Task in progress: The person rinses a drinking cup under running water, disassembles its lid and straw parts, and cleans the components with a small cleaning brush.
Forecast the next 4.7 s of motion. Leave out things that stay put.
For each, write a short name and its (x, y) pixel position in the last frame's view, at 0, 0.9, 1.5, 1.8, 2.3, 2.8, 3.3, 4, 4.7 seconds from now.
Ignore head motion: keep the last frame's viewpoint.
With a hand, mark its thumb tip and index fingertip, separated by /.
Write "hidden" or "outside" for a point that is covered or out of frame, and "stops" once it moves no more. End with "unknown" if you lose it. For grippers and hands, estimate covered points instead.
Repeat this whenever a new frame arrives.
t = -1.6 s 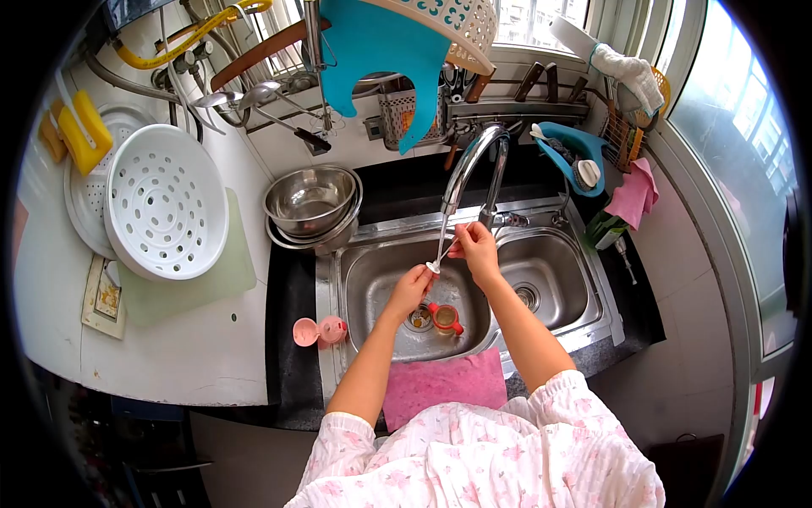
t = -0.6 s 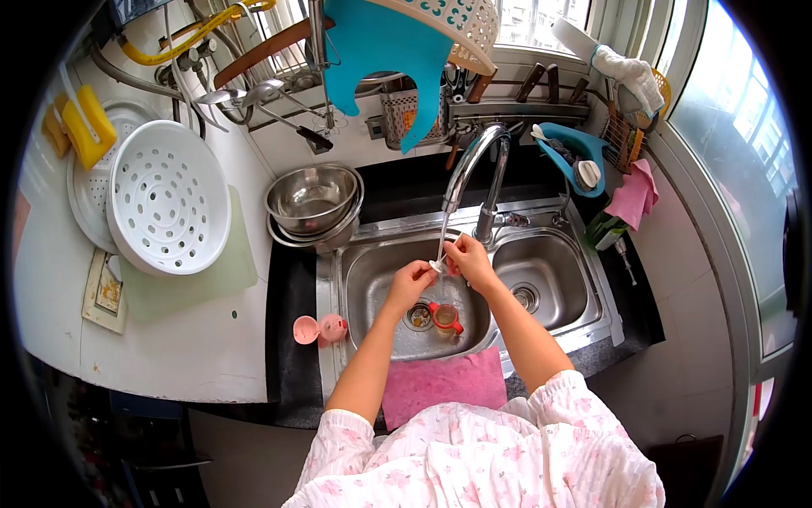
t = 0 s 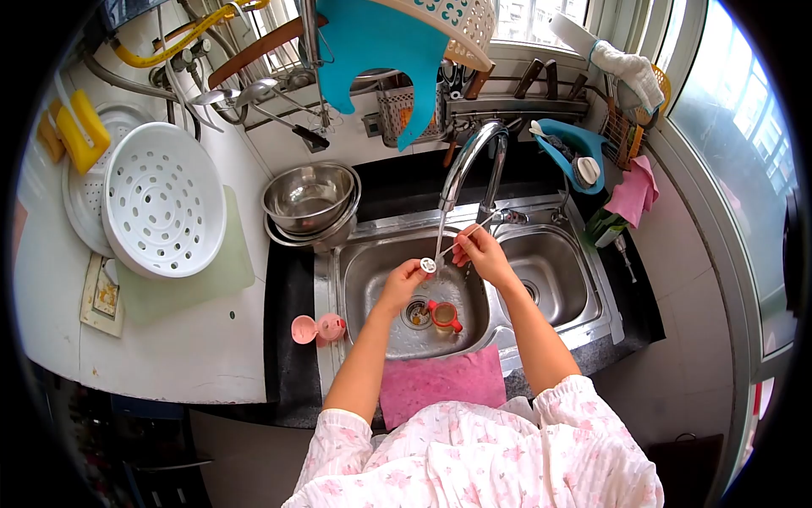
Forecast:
thin cleaning brush: (467, 234) (462, 243) (461, 247) (461, 248) (466, 247) (458, 253) (458, 245) stops
right hand: (460, 239)/(457, 242) (447, 250)/(452, 256) (446, 257)/(449, 259) (448, 254)/(451, 255) (450, 257)/(453, 260) (447, 257)/(450, 260) (445, 253)/(452, 259) stops

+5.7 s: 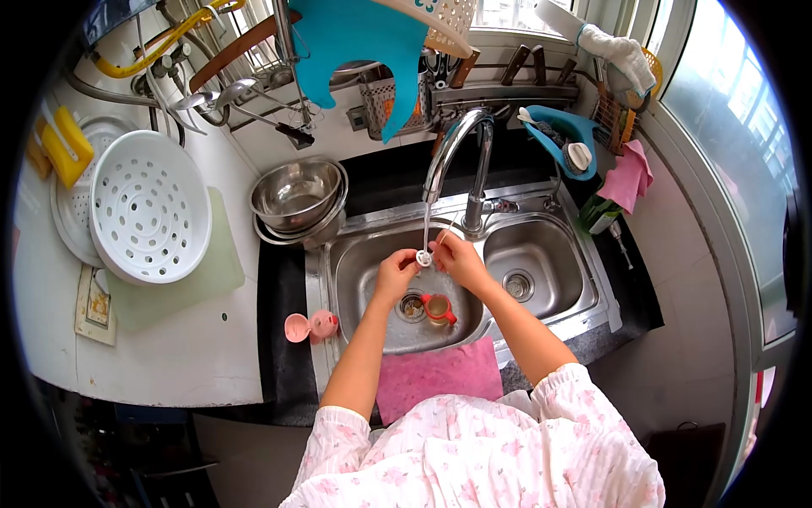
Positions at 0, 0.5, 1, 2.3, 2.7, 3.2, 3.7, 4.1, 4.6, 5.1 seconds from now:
straw with white round end: (422, 258) (419, 256) (423, 258) (428, 259) (414, 252) (391, 258) (392, 269) (393, 267) (389, 263) (396, 264)
thin cleaning brush: (445, 235) (450, 233) (447, 239) (447, 239) (457, 243) (444, 254) (453, 241) (451, 241) (461, 248) (461, 255)
right hand: (432, 245)/(441, 250) (439, 238)/(445, 244) (436, 243)/(443, 249) (436, 247)/(441, 249) (457, 237)/(458, 244) (432, 261)/(431, 266) (440, 242)/(440, 245) (433, 248)/(434, 251) (434, 250)/(435, 261) (438, 255)/(443, 263)

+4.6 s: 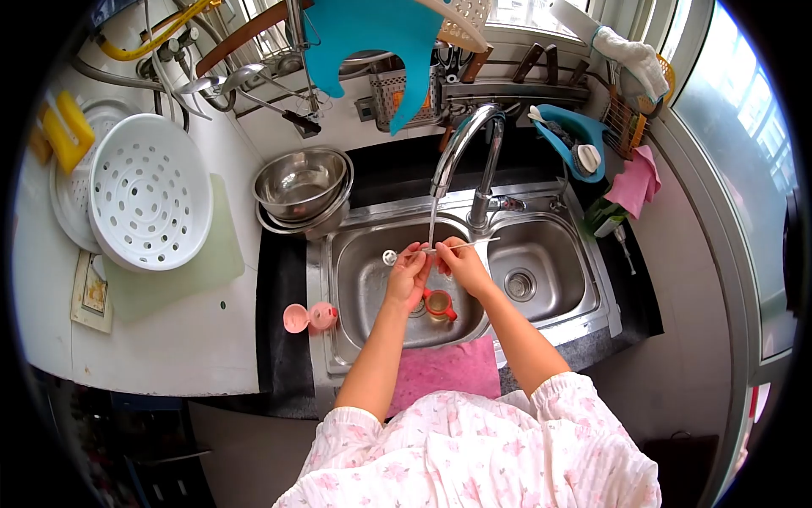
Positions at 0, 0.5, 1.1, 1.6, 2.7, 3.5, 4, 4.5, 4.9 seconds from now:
straw with white round end: (392, 257) (399, 258) (396, 257) (403, 258) (404, 234) (417, 241) (406, 272) (330, 322) hidden
thin cleaning brush: (466, 245) (466, 252) (468, 247) (459, 253) (476, 250) (471, 223) (526, 209) (495, 227) (426, 289)
left hand: (420, 254)/(418, 245) (419, 252)/(422, 249) (417, 251)/(418, 247) (420, 252)/(423, 251) (426, 259)/(424, 247) (434, 251)/(439, 249) (413, 284)/(418, 279) (315, 306)/(322, 302) (317, 312)/(314, 314)
right hand: (438, 245)/(439, 256) (443, 251)/(447, 259) (444, 244)/(450, 260) (438, 254)/(443, 260) (452, 244)/(451, 256) (446, 242)/(448, 241) (511, 218)/(507, 225) (482, 237)/(475, 245) (410, 300)/(409, 298)

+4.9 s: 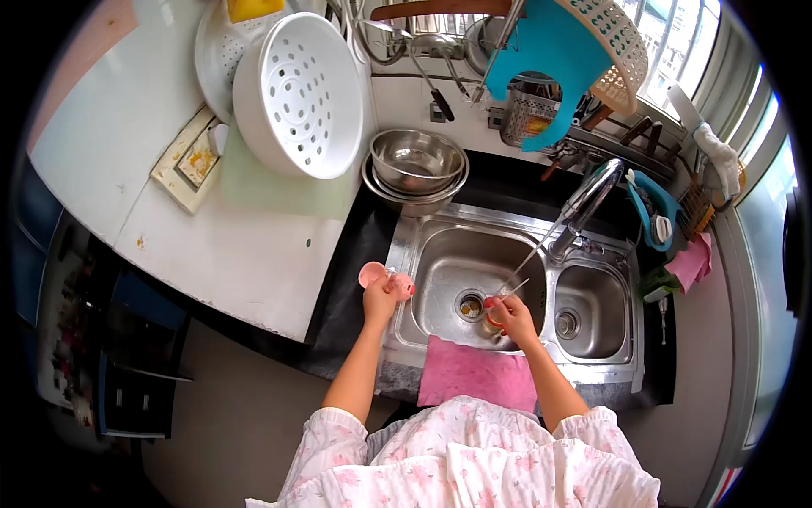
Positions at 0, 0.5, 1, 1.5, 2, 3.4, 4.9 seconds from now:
thin cleaning brush: (510, 293) (545, 294) (551, 277) (560, 270) (548, 263) (555, 251) (550, 263)
pink flip-top cup lid: (386, 279) (488, 279) (506, 268) (504, 268) (512, 281) (509, 279) (501, 273)
left hand: (395, 284)/(390, 285) (484, 276)/(489, 274) (499, 264)/(505, 263) (500, 257)/(504, 264) (517, 270)/(510, 271) (507, 265)/(506, 264) (498, 261)/(492, 256)
right hand: (493, 299)/(491, 297) (526, 291)/(526, 287) (534, 275)/(537, 270) (542, 270)/(543, 267) (536, 264)/(529, 267) (537, 258)/(540, 260) (541, 257)/(544, 270)

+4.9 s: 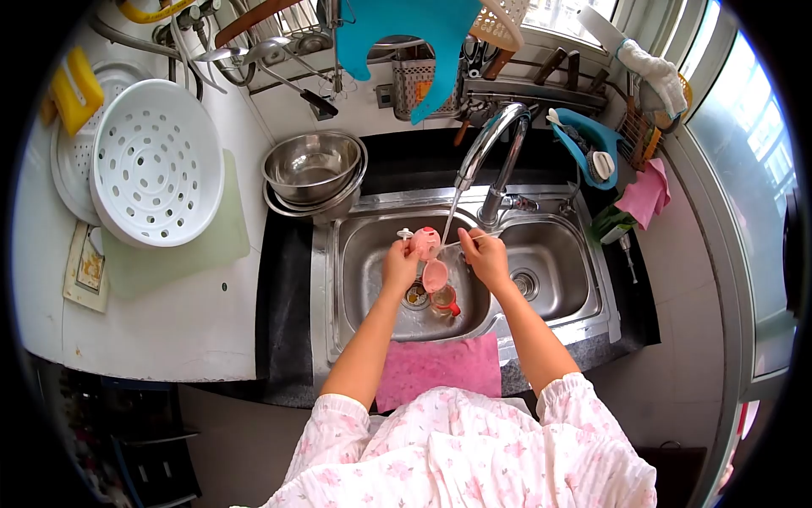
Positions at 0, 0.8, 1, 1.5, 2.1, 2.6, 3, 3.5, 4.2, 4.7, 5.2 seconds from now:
straw with white round end: (405, 235) (404, 239) (405, 237) (407, 237) (408, 235) (426, 242) (407, 243) (428, 256) (444, 278) (439, 286) (421, 296)
thin cleaning brush: (473, 239) (466, 244) (463, 250) (466, 243) (469, 254) (463, 265) (474, 260) (524, 260) (535, 215) (475, 255) (450, 266)
pink flip-top cup lid: (430, 258) (430, 261) (431, 260) (434, 258) (431, 253) (446, 251) (424, 242) (431, 247) (436, 251) (435, 251) (433, 260)
left hand: (420, 248)/(413, 244) (418, 254)/(412, 249) (419, 253)/(412, 247) (420, 251)/(413, 247) (425, 252)/(415, 246) (441, 268)/(431, 256) (423, 255)/(410, 247) (426, 264)/(421, 255) (430, 269)/(440, 260) (425, 271)/(434, 265) (424, 273)/(429, 266)
right hand: (460, 235)/(469, 247) (454, 243)/(461, 255) (450, 248)/(455, 253) (452, 245)/(457, 251) (457, 245)/(459, 261) (471, 261)/(469, 273) (491, 264)/(491, 272) (533, 258)/(533, 267) (538, 214)/(539, 203) (474, 250)/(469, 238) (449, 265)/(440, 260)

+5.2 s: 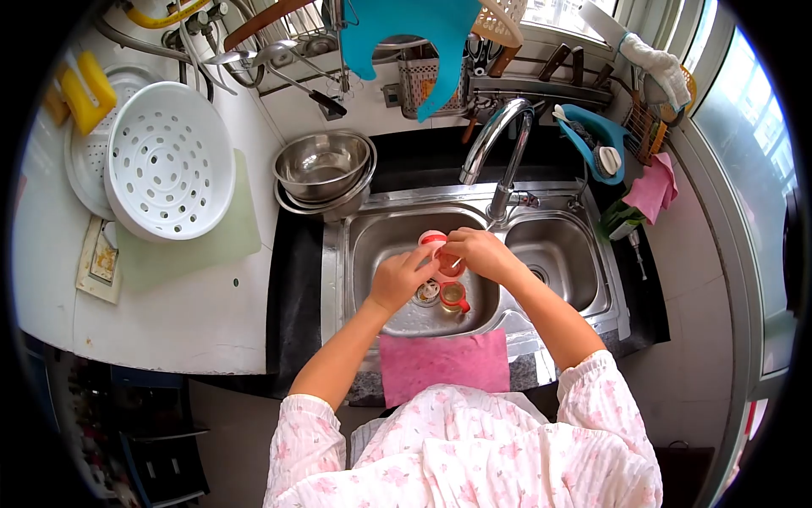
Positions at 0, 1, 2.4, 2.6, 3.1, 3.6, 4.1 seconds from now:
straw with white round end: (429, 290) (429, 241) (411, 237) (410, 236) (398, 230) stops
thin cleaning brush: (457, 260) (460, 250) (471, 240) (461, 243) (522, 238) (503, 254) (494, 252)
left hand: (431, 268)/(436, 261) (432, 252)/(424, 239) (430, 250)/(431, 245) (431, 249)/(432, 244) (423, 247)/(420, 231) stops
right hand: (457, 260)/(447, 254) (451, 252)/(447, 245) (450, 256)/(449, 251) (450, 252)/(449, 247) (531, 215)/(513, 231) (491, 254)/(490, 253) (483, 255)/(486, 249)

